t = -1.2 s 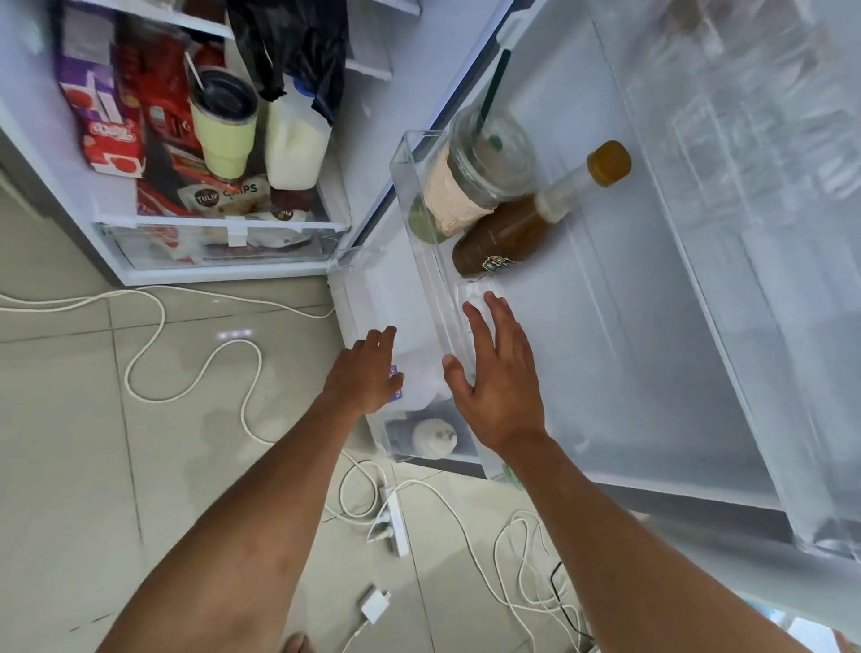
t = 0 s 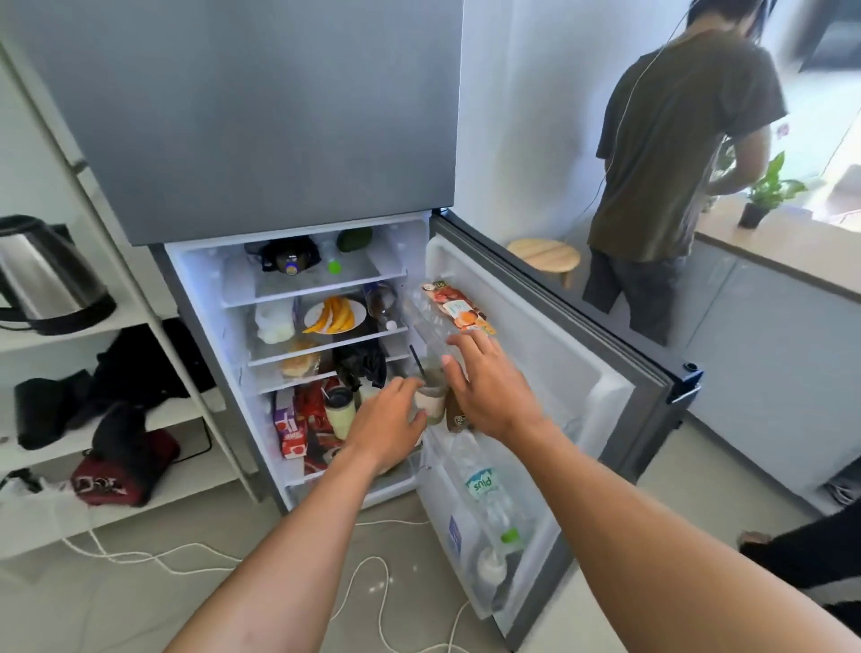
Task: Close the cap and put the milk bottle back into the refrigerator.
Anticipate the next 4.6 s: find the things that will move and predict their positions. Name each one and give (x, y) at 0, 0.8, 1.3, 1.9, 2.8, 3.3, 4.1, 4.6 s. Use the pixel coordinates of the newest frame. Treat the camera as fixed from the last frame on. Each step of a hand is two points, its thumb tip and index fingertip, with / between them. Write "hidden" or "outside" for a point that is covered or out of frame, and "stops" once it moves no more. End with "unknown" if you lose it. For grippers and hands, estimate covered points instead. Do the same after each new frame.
gray lower refrigerator door: (538, 424) (509, 426) (453, 430) (392, 417) (333, 348) (323, 334) (310, 331) (298, 324)
left hand: (427, 406)/(425, 381) (519, 445)/(513, 443) (395, 445)/(398, 434) (287, 336)/(293, 344) (177, 281)/(144, 206) (169, 255)/(134, 182) (170, 250)/(143, 189) (170, 244)/(145, 191)
right hand: (447, 354)/(447, 340) (584, 332)/(593, 324) (520, 371)/(495, 352) (354, 363)/(340, 352) (250, 310)/(234, 276) (226, 283)/(219, 249) (229, 277)/(222, 240) (231, 275)/(222, 238)

